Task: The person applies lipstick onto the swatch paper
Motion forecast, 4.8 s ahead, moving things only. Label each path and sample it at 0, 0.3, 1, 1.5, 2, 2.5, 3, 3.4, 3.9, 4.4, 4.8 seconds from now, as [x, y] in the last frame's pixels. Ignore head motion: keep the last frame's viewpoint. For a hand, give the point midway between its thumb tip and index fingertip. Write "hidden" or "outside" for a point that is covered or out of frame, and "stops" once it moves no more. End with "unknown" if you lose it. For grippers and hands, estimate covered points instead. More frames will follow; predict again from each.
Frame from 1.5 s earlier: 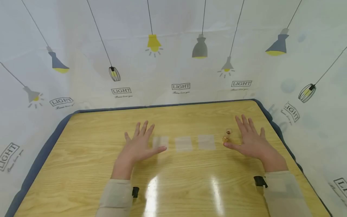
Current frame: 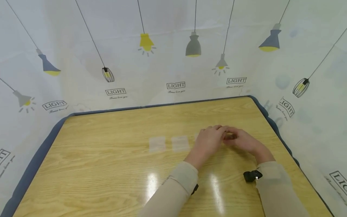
metallic red lipstick tube: [226, 136] [224, 134] [213, 136] [197, 150] [191, 151] [188, 153] [198, 148] stops
clear lipstick cap: hidden hidden [205, 135] [186, 151] [179, 153] [175, 155] [153, 148] [132, 148] [129, 150] [122, 149] [124, 147]
left hand: [224, 130] [222, 130] [207, 132] [191, 147] [184, 150] [180, 151] [155, 144] [136, 143] [131, 146] stops
right hand: [219, 134] [219, 135] [213, 135] [195, 149] [189, 151] [188, 153] [198, 147] stops

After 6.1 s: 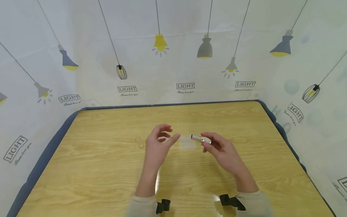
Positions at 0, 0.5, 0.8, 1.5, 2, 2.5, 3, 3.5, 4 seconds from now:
metallic red lipstick tube: [201, 139] [193, 141] [193, 140] [191, 140] [191, 140] [191, 142] [192, 142] [194, 140] [212, 129]
left hand: [176, 130] [190, 135] [191, 134] [188, 134] [187, 134] [188, 136] [190, 137] [192, 134] [199, 135]
right hand: [201, 138] [193, 142] [193, 142] [192, 142] [192, 142] [192, 144] [194, 143] [198, 140] [211, 130]

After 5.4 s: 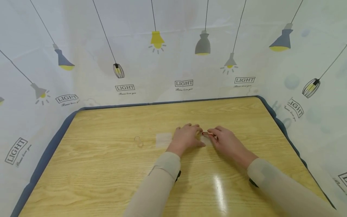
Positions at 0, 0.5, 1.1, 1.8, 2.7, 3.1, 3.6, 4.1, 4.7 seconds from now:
metallic red lipstick tube: [209, 134] [209, 136] [223, 143] [220, 132] [193, 133] [186, 139] [186, 140] [185, 142] [185, 143]
right hand: [207, 133] [209, 135] [222, 142] [218, 132] [192, 134] [186, 138] [186, 140] stops

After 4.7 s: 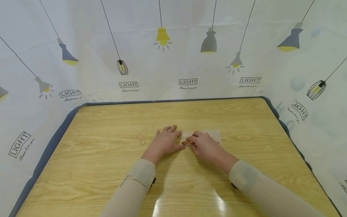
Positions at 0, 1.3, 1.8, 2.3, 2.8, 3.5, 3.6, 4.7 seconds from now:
metallic red lipstick tube: [188, 142] [201, 133] [201, 129] [202, 127] [200, 126] [188, 128] [186, 128] [169, 138]
left hand: [183, 137] [183, 137] [183, 136] [185, 136] [179, 130] [171, 145] [171, 148] [173, 150]
right hand: [188, 141] [199, 132] [201, 128] [201, 127] [200, 125] [189, 127] [186, 128] [170, 137]

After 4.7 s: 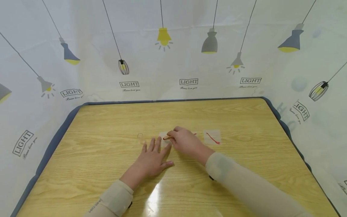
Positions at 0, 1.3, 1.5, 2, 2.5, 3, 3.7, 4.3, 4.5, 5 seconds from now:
metallic red lipstick tube: [169, 137] [166, 141] [169, 137] [176, 131] [170, 138] [167, 143] [177, 129] [185, 128] [185, 133] [185, 139]
right hand: [170, 137] [168, 139] [171, 136] [177, 130] [172, 137] [168, 142] [177, 128] [186, 127] [187, 131] [188, 140]

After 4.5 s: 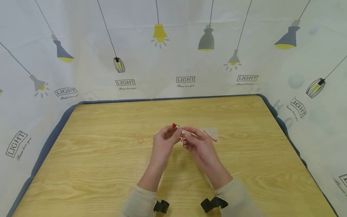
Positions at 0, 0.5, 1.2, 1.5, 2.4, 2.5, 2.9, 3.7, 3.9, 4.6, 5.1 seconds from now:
metallic red lipstick tube: [182, 131] [182, 138] [182, 138] [180, 137] [180, 137] [183, 137] [186, 141] [182, 143] [183, 143] [192, 142] [200, 140]
left hand: [181, 127] [184, 135] [186, 137] [186, 135] [186, 135] [186, 134] [185, 133] [181, 136] [181, 136] [145, 129] [140, 132]
right hand: [184, 130] [185, 138] [185, 139] [184, 140] [184, 139] [185, 138] [187, 139] [185, 141] [186, 141] [194, 138] [201, 136]

